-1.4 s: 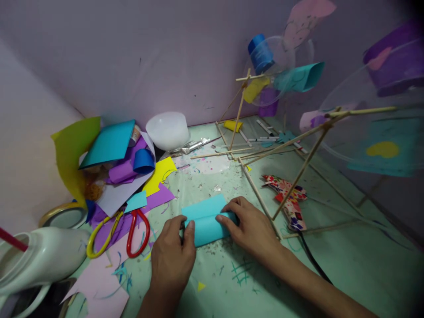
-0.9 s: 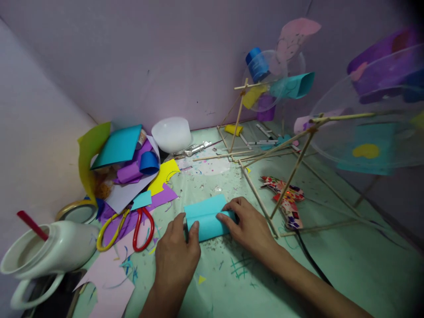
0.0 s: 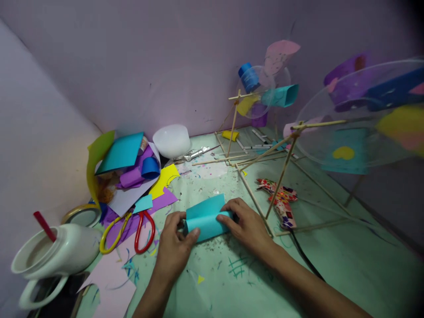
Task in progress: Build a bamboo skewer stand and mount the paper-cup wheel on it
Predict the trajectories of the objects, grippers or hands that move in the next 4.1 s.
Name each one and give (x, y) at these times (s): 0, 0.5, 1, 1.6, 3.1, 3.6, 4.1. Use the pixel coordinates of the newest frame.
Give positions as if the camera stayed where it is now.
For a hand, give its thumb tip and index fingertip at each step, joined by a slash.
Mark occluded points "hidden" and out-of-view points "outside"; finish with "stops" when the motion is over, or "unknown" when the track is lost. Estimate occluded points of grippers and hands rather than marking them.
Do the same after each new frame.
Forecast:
turquoise paper sheet: (207, 219) (194, 216) (202, 217) (204, 220) (204, 220) (206, 222) (210, 221)
left hand: (199, 226)/(190, 216) (181, 218)/(176, 205) (195, 223)/(181, 207) (196, 225)/(179, 207) unknown
right hand: (220, 216)/(222, 213) (233, 208)/(222, 197) (225, 225)/(223, 212) (227, 221)/(226, 220) (222, 223)/(225, 219) (231, 228)/(229, 229) (276, 221)/(261, 212)

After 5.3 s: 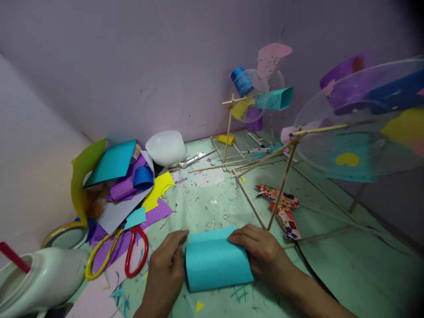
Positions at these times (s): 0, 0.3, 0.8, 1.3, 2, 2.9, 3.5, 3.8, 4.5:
turquoise paper sheet: (218, 261) (220, 270) (222, 282) (225, 288) (225, 293) (238, 251) (226, 264) (224, 267) (219, 269)
left hand: (180, 244)/(189, 233) (200, 239)/(199, 240) (202, 252)/(204, 244) (208, 261)/(206, 259) (207, 261)/(203, 267) (159, 232)/(177, 229) (187, 271)/(200, 258) (183, 262)/(181, 288) (182, 255)/(175, 236)
right hand: (241, 248)/(227, 242) (242, 250)/(227, 246) (243, 254)/(230, 253) (247, 261)/(233, 264) (252, 275)/(247, 276) (254, 270)/(257, 258) (239, 274)/(240, 267) (237, 269)/(247, 268) (234, 284)/(242, 277)

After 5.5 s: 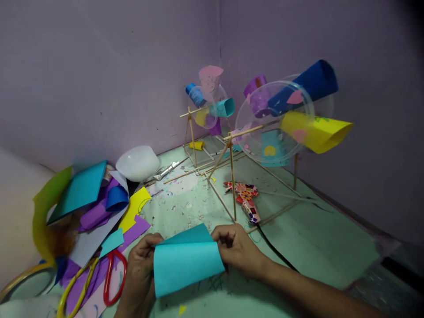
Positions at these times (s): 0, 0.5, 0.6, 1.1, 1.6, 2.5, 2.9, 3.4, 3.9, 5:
turquoise paper sheet: (188, 261) (194, 263) (194, 266) (193, 269) stops
left hand: (168, 252)/(159, 247) (176, 256)/(170, 253) (175, 260)/(172, 256) (165, 249)/(171, 244) (174, 257)/(176, 253) (174, 261)/(176, 257) (174, 262)/(176, 259) (176, 263)/(176, 259) (176, 261)/(177, 258) (175, 259)/(177, 260)
right hand: (216, 256)/(211, 252) (218, 249)/(215, 252) (220, 252)/(214, 256) (221, 255)/(211, 261) (216, 253)/(211, 256) stops

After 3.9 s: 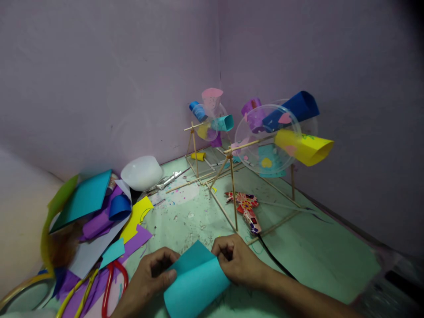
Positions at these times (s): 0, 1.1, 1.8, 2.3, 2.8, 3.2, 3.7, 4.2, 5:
turquoise paper sheet: (195, 281) (195, 280) (196, 281) (185, 278) (180, 273) (187, 270) (182, 274) (182, 274) (189, 273)
left hand: (179, 271)/(179, 269) (178, 269)/(179, 270) (178, 268)/(180, 270) (173, 255)/(174, 254) (143, 243)/(142, 245) (176, 269)/(172, 254) (180, 207)/(181, 212) (160, 239)/(163, 240) (166, 283)/(170, 273)
right hand: (218, 263)/(213, 265) (214, 261)/(213, 267) (214, 261)/(213, 266) (206, 267)/(201, 266) (211, 256)/(199, 248) (251, 261)/(238, 256) (329, 197)/(320, 198) unknown

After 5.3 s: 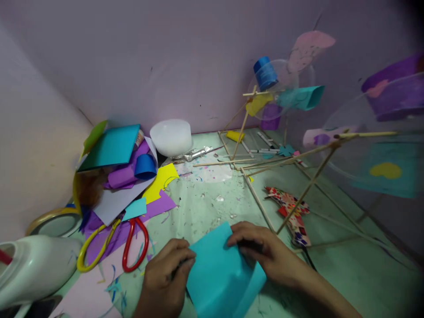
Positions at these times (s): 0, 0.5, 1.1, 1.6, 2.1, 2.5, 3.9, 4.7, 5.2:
turquoise paper sheet: (224, 274) (223, 281) (227, 287) (228, 298) (230, 301) (232, 270) (231, 276) (215, 275) (229, 259)
left hand: (189, 258)/(196, 261) (191, 256)/(200, 258) (193, 269)/(206, 265) (186, 279)/(206, 279) (187, 287)/(198, 276) (189, 296)/(197, 270) unknown
right hand: (240, 246)/(228, 244) (263, 269)/(241, 275) (250, 259)/(250, 266) (257, 282)/(264, 283) (255, 294)/(260, 275) (245, 289)/(234, 261) (272, 273)/(242, 266) (249, 283)/(244, 281) (252, 281)/(257, 286)

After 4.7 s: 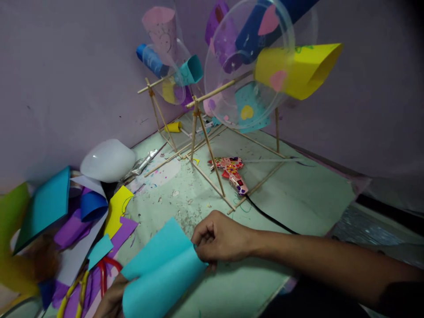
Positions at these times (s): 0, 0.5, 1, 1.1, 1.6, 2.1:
turquoise paper sheet: (162, 273) (179, 249) (175, 274) (175, 272) (173, 283) (159, 284)
right hand: (196, 258)/(193, 259) (196, 256)/(203, 256) (203, 261)/(207, 268) (204, 261)/(208, 265) (199, 272)/(210, 267) (178, 300)/(191, 282)

